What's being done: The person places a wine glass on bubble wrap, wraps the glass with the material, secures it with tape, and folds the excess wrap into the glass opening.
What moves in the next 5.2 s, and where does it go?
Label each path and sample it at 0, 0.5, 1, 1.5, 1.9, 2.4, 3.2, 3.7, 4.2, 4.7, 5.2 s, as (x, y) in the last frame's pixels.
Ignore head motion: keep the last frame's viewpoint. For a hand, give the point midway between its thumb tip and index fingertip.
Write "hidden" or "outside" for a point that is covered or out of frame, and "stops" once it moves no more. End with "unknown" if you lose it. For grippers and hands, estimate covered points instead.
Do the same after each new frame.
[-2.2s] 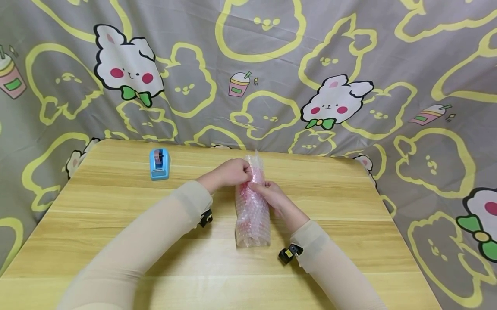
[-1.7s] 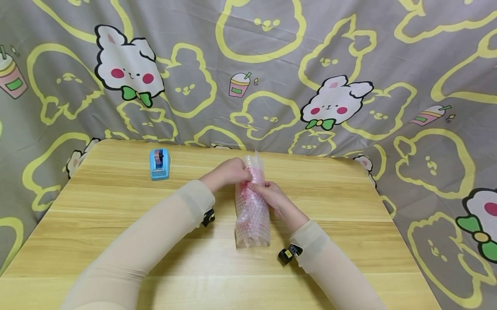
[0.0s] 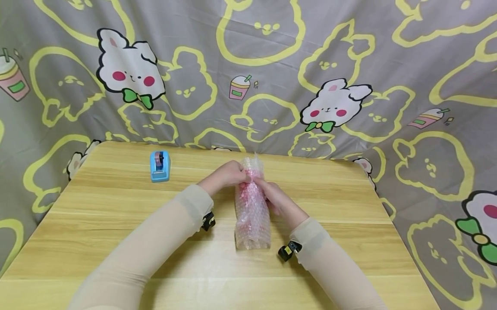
red wine glass in bubble wrap: (252, 206) (252, 206) (252, 205) (251, 205) (252, 205) (252, 205) (252, 204) (252, 204) (251, 203) (251, 197) (252, 191)
left hand: (246, 182) (245, 182) (244, 184) (244, 184) (241, 184) (241, 185) (241, 184) (240, 182) (240, 181) (240, 175) (242, 168)
right hand: (252, 185) (252, 185) (253, 185) (252, 186) (252, 186) (252, 185) (252, 185) (253, 185) (252, 185) (253, 178) (261, 169)

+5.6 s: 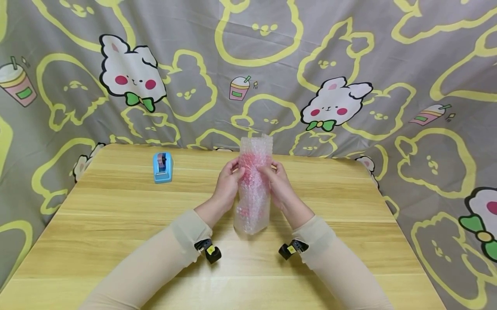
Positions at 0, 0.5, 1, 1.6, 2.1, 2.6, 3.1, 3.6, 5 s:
red wine glass in bubble wrap: (253, 185) (253, 180) stops
left hand: (242, 163) (241, 159) (240, 158) (238, 163) (242, 163) (247, 161) (248, 159) (249, 154) (252, 154)

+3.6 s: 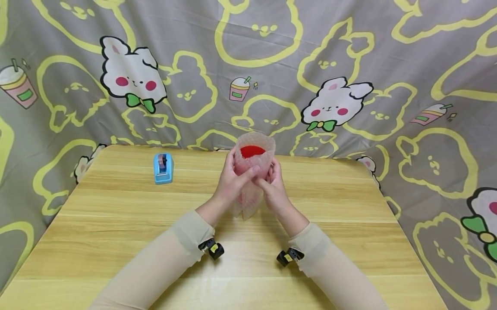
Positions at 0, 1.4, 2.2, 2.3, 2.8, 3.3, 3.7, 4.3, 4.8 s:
right hand: (260, 165) (263, 156) (265, 155) (265, 155) (264, 153) (260, 155) (260, 157) (255, 165) (259, 166)

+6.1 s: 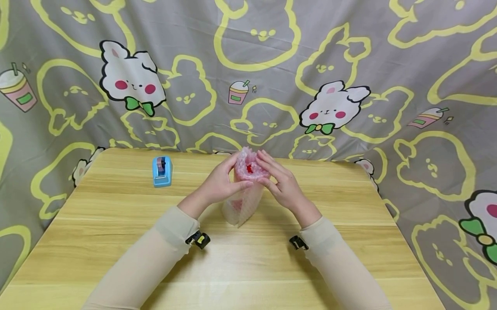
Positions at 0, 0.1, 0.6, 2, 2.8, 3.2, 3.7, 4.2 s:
left hand: (252, 166) (252, 167) (252, 171) (252, 179) stops

